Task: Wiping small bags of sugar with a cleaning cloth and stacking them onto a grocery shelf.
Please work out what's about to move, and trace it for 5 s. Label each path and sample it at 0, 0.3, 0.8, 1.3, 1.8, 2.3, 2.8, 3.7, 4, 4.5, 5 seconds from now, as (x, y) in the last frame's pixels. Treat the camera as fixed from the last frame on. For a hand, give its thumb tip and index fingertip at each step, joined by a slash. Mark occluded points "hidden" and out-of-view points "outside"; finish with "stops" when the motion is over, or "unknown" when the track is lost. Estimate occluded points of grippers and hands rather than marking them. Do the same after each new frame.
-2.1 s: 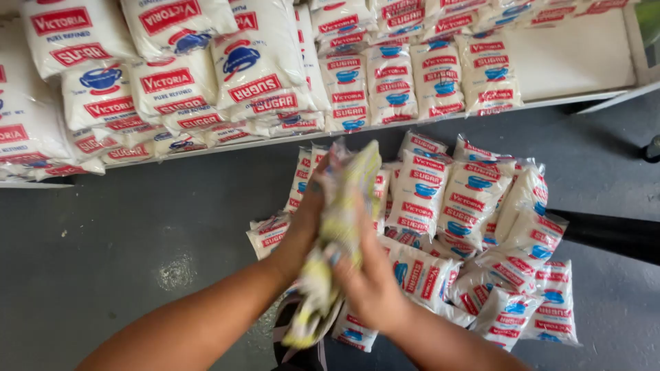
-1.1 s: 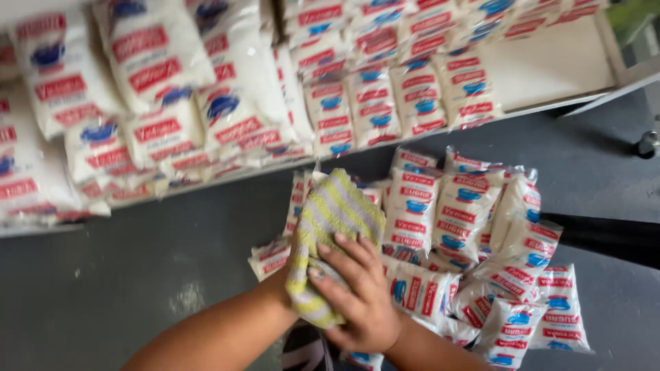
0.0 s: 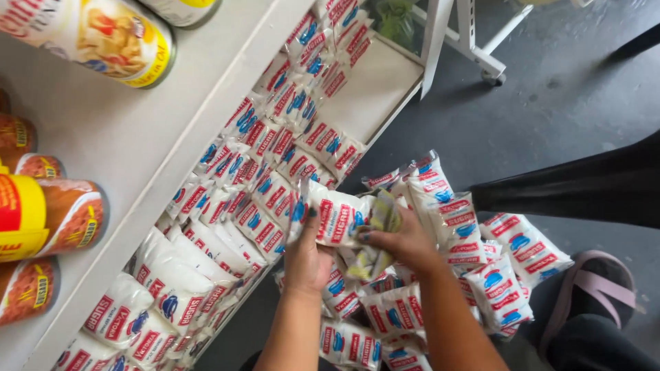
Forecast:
yellow and grey striped cloth: (377, 235) (359, 222) (418, 229) (371, 177) (382, 179) (441, 210) (442, 222) (427, 204) (430, 233) (380, 237) (413, 241)
small Victoria sugar bag: (335, 216) (330, 228) (350, 190) (351, 121) (362, 118) (352, 117) stops
small Victoria sugar bag: (392, 233) (392, 233) (392, 233) (392, 233) (392, 233) (392, 233) (393, 230) (395, 261) (400, 265) (399, 288) (406, 266)
left hand: (315, 219)/(312, 207) (333, 225)/(326, 209) (313, 184)/(320, 177) (338, 114)/(323, 108) (355, 134)/(350, 111) (389, 272)/(374, 229) (403, 261)/(400, 235) (386, 262)/(388, 237) (396, 287)/(385, 230) (395, 302)/(410, 263) (395, 296)/(402, 249)
right hand: (359, 243)/(368, 222) (357, 255)/(351, 205) (403, 209)/(402, 167) (366, 135)/(374, 134) (376, 147)/(375, 129) (444, 193)/(447, 168) (440, 229)/(449, 199) (442, 210)/(418, 182) (405, 233)/(411, 219) (369, 255)/(366, 222) (404, 199)/(409, 206)

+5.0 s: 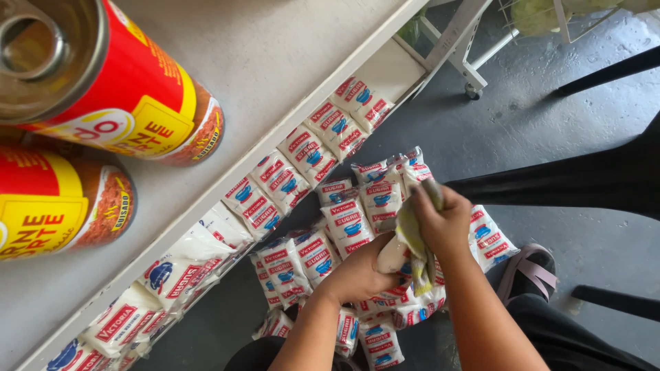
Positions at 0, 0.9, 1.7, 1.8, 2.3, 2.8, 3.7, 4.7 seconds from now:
yellow and grey striped cloth: (418, 232) (340, 213) (396, 181) (397, 205) (390, 170) (410, 161) (409, 136) (401, 166)
small Victoria sugar bag: (395, 258) (317, 239) (424, 238) (418, 234) (386, 212) (384, 114) (379, 64) (406, 88)
left hand: (398, 282)/(405, 239) (282, 255)/(291, 222) (350, 220)/(374, 187) (351, 221)/(370, 189) (346, 194)/(349, 183) (320, 137)/(322, 128) (385, 82)/(375, 60) (392, 217)/(374, 199)
right hand: (416, 192)/(416, 199) (325, 219)/(325, 208) (428, 227)/(400, 204) (440, 250)/(416, 233) (389, 160)/(360, 130) (394, 149)/(376, 133) (403, 119)/(394, 89) (406, 165)/(384, 156)

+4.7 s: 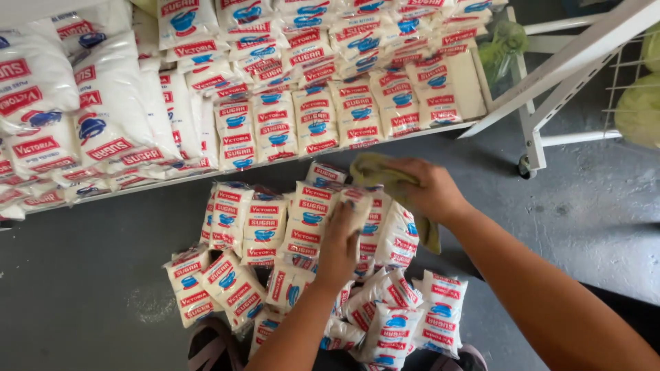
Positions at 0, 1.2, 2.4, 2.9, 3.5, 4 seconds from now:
yellow and grey striped cloth: (394, 185) (458, 234) (429, 241) (513, 213) (373, 265) (315, 267)
small Victoria sugar bag: (361, 218) (423, 297) (408, 281) (425, 279) (323, 238) (279, 223)
left hand: (358, 232)/(351, 203) (404, 327)/(397, 184) (429, 325)/(437, 285) (424, 294)/(427, 244) (305, 214)/(326, 190) (271, 201)/(322, 173)
right hand: (401, 188)/(383, 165) (453, 232)/(458, 205) (437, 275)/(430, 213) (572, 131)/(539, 135) (352, 343)/(334, 299) (306, 355)/(295, 288)

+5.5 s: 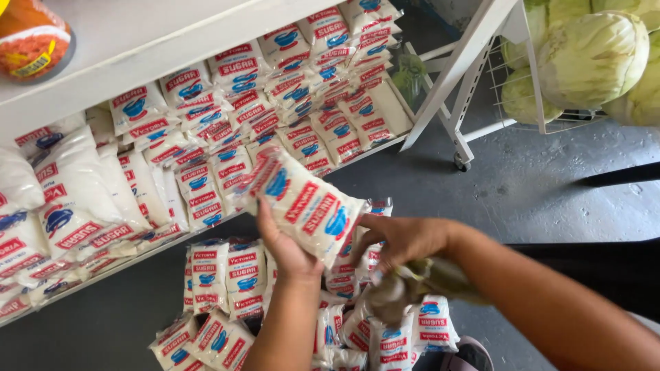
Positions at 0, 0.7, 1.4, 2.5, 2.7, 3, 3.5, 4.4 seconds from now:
yellow and grey striped cloth: (418, 286) (365, 181) (377, 183) (391, 194) (374, 181) (415, 165) (418, 174) (365, 170)
small Victoria sugar bag: (302, 204) (387, 76) (389, 59) (375, 56) (379, 57) (384, 31) (375, 50) (328, 122)
left hand: (257, 200)/(283, 178) (352, 143)/(361, 120) (354, 142)/(356, 112) (388, 113)/(388, 95) (391, 116)/(386, 98) (365, 126)/(356, 92) (366, 134)/(359, 100) (306, 242)/(276, 222)
right hand: (370, 277)/(345, 230) (372, 135)/(383, 143) (377, 129)/(386, 138) (373, 158)/(390, 133) (381, 160)/(390, 140) (379, 150)/(380, 112) (378, 159)/(380, 119) (378, 181)/(368, 158)

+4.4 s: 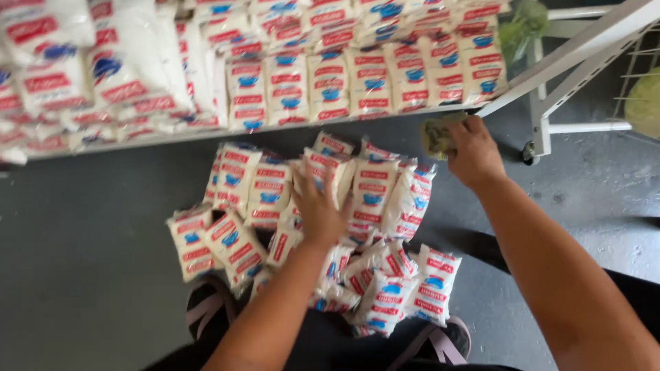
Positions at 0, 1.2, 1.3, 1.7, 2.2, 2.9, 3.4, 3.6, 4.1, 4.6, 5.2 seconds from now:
yellow and grey striped cloth: (439, 137) (341, 179) (322, 164) (388, 165) (400, 184) (426, 189) (384, 208) (358, 228) (366, 161) (384, 193) (394, 213)
small Victoria sugar bag: (325, 183) (321, 191) (392, 158) (367, 180) (377, 196) (397, 190) (353, 149) (374, 151) (370, 156) (365, 161) (318, 175)
left hand: (352, 192)/(330, 161) (300, 134)/(354, 102) (311, 130)/(367, 93) (359, 213)/(393, 140) (398, 206)/(405, 176) (408, 210)/(407, 192) (347, 154)/(333, 107) (375, 168)/(388, 147) (304, 124)/(352, 119) (388, 188)/(391, 126) (350, 193)/(306, 117)
right hand: (449, 154)/(449, 125) (345, 186)/(348, 90) (313, 241)/(293, 170) (410, 122)/(424, 40) (405, 149)/(421, 137) (435, 128)/(458, 133) (392, 194)/(395, 125) (367, 194)/(380, 99) (314, 254)/(301, 180) (402, 176)/(435, 97) (400, 154)/(387, 141)

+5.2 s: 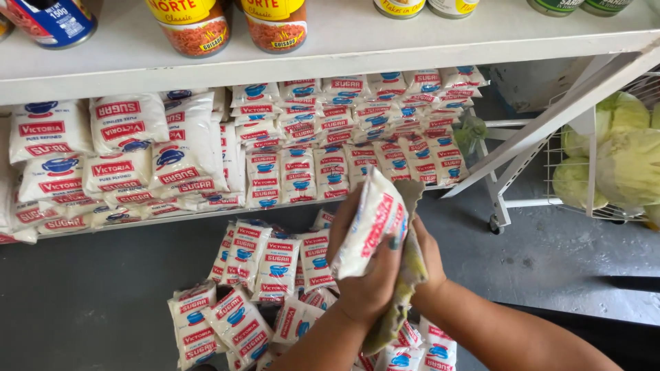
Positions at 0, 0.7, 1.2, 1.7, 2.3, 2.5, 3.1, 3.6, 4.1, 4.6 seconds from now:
yellow and grey striped cloth: (406, 263) (385, 258) (466, 208) (397, 207) (416, 213) (433, 218) (476, 214) (351, 235) (336, 281) (305, 254)
small Victoria sugar bag: (371, 225) (327, 196) (353, 203) (407, 254) (435, 279) (446, 277) (430, 236) (340, 196) (315, 218) (279, 183)
left hand: (392, 236)/(364, 189) (337, 205)/(331, 179) (350, 207)/(341, 164) (386, 223)/(421, 209) (456, 281)/(445, 239) (465, 286)/(457, 269) (400, 208)/(410, 197) (327, 192)/(360, 169) (292, 195)/(296, 189) (288, 181)/(260, 147)
right hand: (408, 216)/(394, 209) (378, 257)/(372, 219) (491, 196)/(478, 172) (395, 268)/(384, 222) (428, 238)/(432, 223) (445, 220)/(460, 227) (507, 192)/(488, 195) (357, 302)/(348, 239) (350, 249)/(336, 239) (286, 221)/(294, 210)

